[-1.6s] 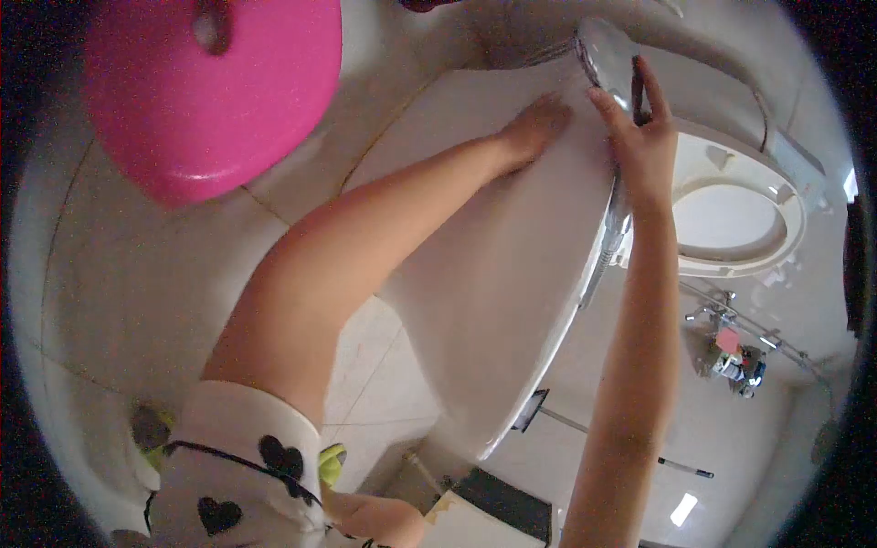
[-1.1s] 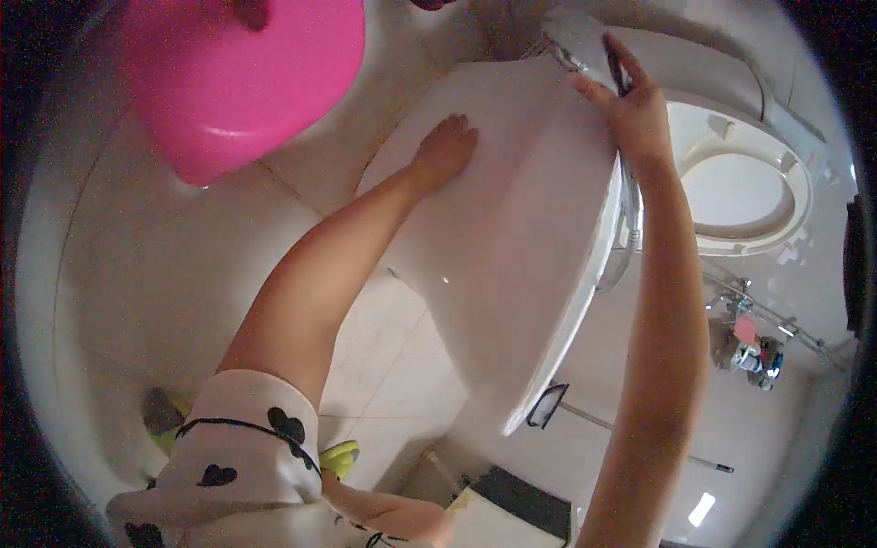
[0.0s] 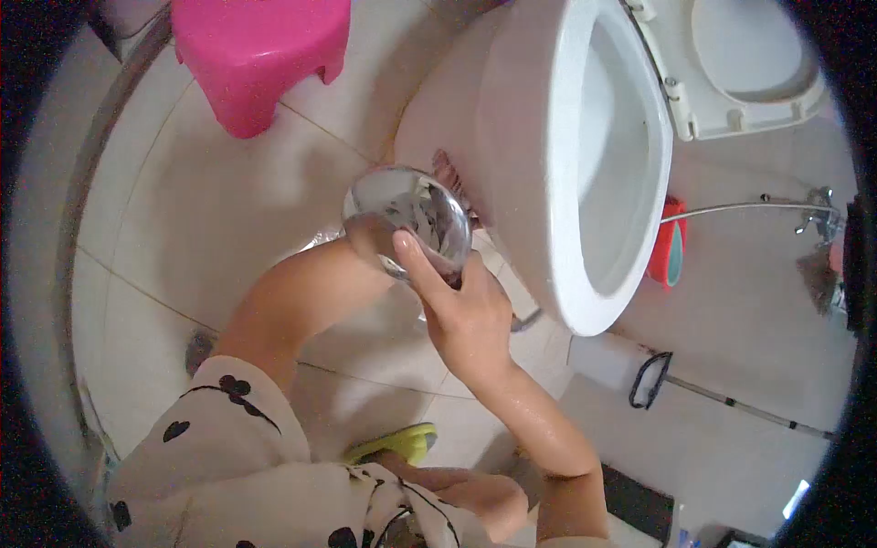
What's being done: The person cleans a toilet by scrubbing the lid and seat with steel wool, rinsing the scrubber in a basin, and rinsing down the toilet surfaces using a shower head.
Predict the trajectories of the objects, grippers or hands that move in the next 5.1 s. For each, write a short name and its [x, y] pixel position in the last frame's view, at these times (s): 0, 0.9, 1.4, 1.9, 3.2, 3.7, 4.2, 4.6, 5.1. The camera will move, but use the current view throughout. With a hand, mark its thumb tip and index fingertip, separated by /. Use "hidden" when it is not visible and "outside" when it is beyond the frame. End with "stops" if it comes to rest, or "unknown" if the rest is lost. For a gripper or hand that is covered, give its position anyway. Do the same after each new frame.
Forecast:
chrome handheld shower head: [407, 223] [470, 330] [553, 351] [555, 325] [514, 288] [493, 281] [493, 285] [562, 301] [646, 293]
left hand: [423, 166]/[469, 168] [511, 230]/[515, 219] [556, 313]/[531, 304] [609, 351]/[608, 330] [501, 187]/[520, 171] [473, 181]/[494, 178] [492, 180]/[517, 162] [537, 190]/[545, 165] [632, 154]/[630, 148]
right hand: [435, 283]/[404, 238] [473, 370]/[499, 331] [543, 347]/[571, 339] [540, 322]/[574, 319] [505, 291]/[522, 277] [490, 281]/[504, 270] [490, 288]/[506, 275] [549, 300]/[576, 290] [613, 289]/[649, 282]

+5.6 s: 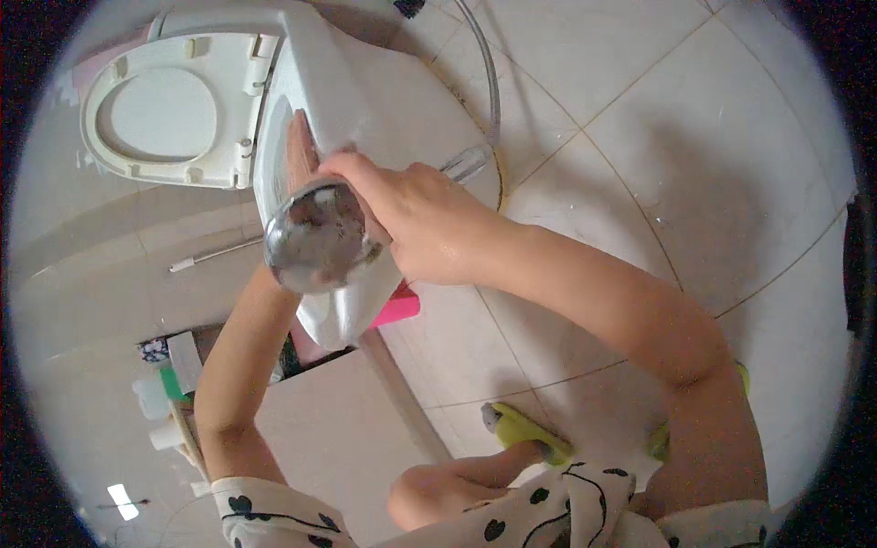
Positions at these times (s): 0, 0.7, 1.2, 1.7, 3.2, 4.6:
chrome handheld shower head: [323, 236] [334, 330] [309, 375] [318, 401] [292, 363] [136, 192]
left hand: [345, 142]/[313, 112] [323, 302]/[331, 296] [348, 329]/[337, 305] [288, 297]/[299, 279] [322, 318]/[318, 311] [141, 186]/[142, 165]
right hand: [394, 222]/[341, 173] [385, 319]/[331, 288] [351, 367]/[302, 341] [354, 392]/[311, 372] [302, 369]/[276, 321] [136, 208]/[123, 165]

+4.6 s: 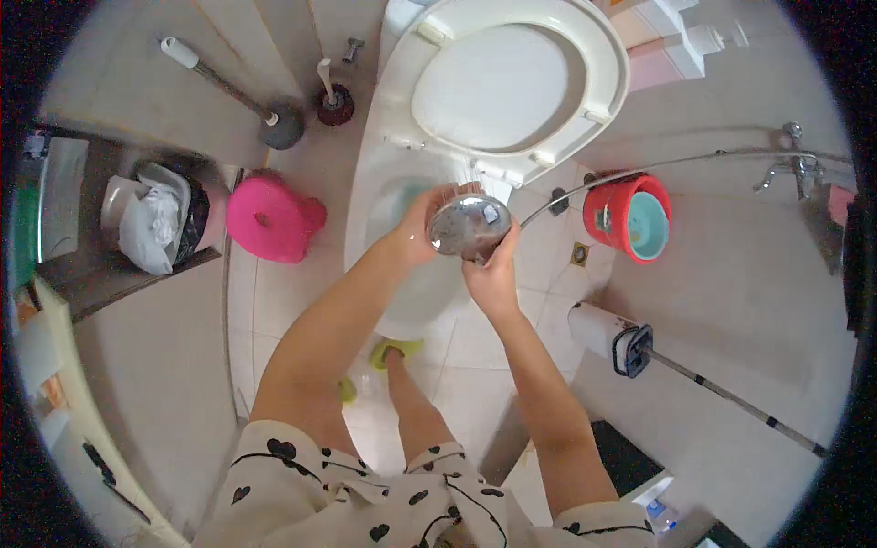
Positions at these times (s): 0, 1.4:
chrome handheld shower head: [469, 226] [507, 235]
left hand: [456, 189]/[477, 188] [514, 188]/[520, 197]
right hand: [466, 253]/[500, 211] [505, 262]/[534, 217]

